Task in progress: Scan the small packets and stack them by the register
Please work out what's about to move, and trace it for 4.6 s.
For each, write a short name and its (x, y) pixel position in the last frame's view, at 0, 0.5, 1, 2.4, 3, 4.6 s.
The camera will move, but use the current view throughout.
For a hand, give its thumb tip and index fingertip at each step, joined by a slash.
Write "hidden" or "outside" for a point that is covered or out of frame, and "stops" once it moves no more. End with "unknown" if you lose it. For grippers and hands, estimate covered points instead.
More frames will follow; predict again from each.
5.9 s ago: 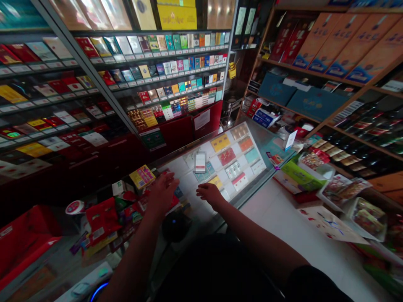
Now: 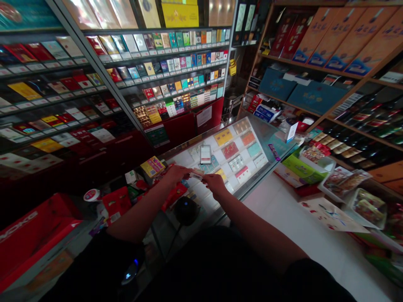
small red-orange packet: (196, 174) (197, 175) (198, 175) (185, 162) (152, 160) (149, 162)
left hand: (193, 170)/(191, 174) (193, 171)/(190, 176) (193, 175)/(191, 179) (180, 166)/(181, 167) (149, 164)/(149, 168) (196, 165)/(192, 165)
right hand: (202, 177)/(200, 180) (203, 178)/(202, 182) (202, 181)/(201, 181) (190, 168)/(188, 166) (158, 164)/(156, 164) (202, 175)/(200, 172)

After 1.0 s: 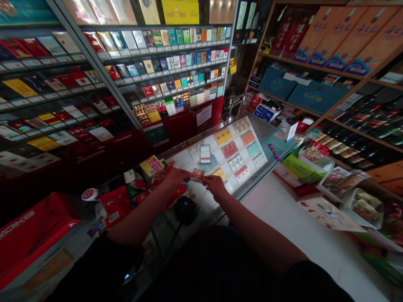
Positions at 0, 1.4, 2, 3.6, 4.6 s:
small red-orange packet: (197, 174) (185, 162) (151, 159) stops
left hand: (193, 175)/(190, 179) (179, 165)/(180, 166) (148, 163)/(148, 167) (196, 165)/(191, 164) (264, 148)/(264, 148)
right hand: (202, 181)/(200, 181) (190, 168)/(187, 166) (157, 163)/(155, 163) (202, 175)/(199, 172) (278, 162)/(276, 164)

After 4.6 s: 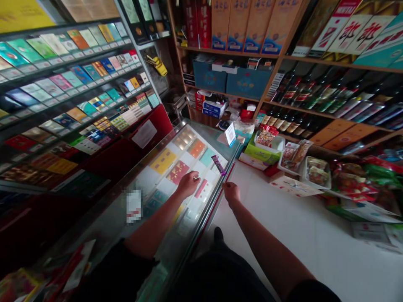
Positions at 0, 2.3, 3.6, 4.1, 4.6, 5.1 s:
purple candy stick: (219, 165) (157, 227) (116, 280) (121, 280) (119, 280) (113, 279)
left hand: (199, 179)/(200, 176) (132, 237)/(134, 234) outside outside outside outside
right hand: (222, 184)/(222, 186) (172, 228)/(176, 229) (123, 285)/(133, 279) (124, 295)/(134, 285) (125, 290)/(131, 286) (113, 293)/(122, 288)

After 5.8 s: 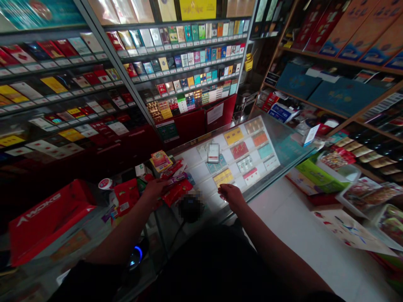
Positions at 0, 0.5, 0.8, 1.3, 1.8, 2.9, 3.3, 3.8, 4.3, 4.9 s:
small red-orange packet: (159, 158) (159, 158) (159, 158) (159, 158) (159, 158) (159, 158) (158, 159) (160, 157) (183, 160) (202, 172)
left hand: (173, 181)/(168, 181) (167, 187)/(162, 188) (166, 183)/(163, 187) (164, 201)/(166, 212) (168, 202)/(165, 203) (146, 163)/(140, 158) (156, 168)/(154, 160) (155, 164)/(156, 158) (176, 164)/(180, 161) (195, 173)/(200, 172)
right hand: (220, 185)/(221, 186) (221, 185)/(222, 187) (221, 187)/(222, 189) (222, 184)/(224, 191) (222, 186)/(224, 193) (177, 162)/(174, 161) (166, 164)/(163, 158) (168, 161)/(162, 157) (190, 168)/(184, 163) (209, 180)/(203, 173)

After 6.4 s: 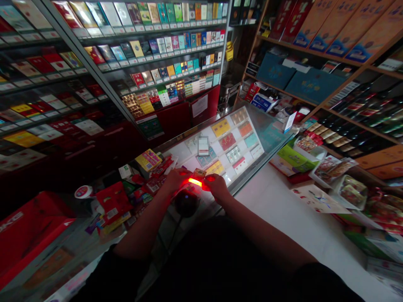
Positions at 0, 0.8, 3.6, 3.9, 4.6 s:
small red-orange packet: (198, 175) (200, 173) (252, 159) stops
yellow and pink flat box: (149, 160) (149, 160) (149, 160) (146, 159) (164, 156)
left hand: (193, 176)/(193, 176) (194, 172)/(195, 173) (137, 160)/(139, 162) (136, 159)/(138, 161) (152, 156)/(152, 157)

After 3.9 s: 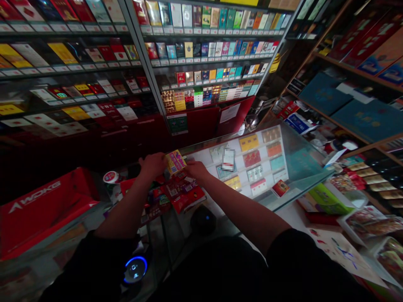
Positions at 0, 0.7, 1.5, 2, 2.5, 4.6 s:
yellow and pink flat box: (175, 162) (196, 167) (219, 190) (218, 192) (219, 192) hidden
left hand: (166, 159)/(166, 160) (184, 163)/(182, 162) (205, 187)/(205, 184) (206, 188)/(205, 187) unknown
right hand: (180, 169)/(180, 168) (209, 170)/(207, 165) (232, 189)/(229, 182) (229, 195)/(227, 186) (230, 194)/(228, 187) unknown

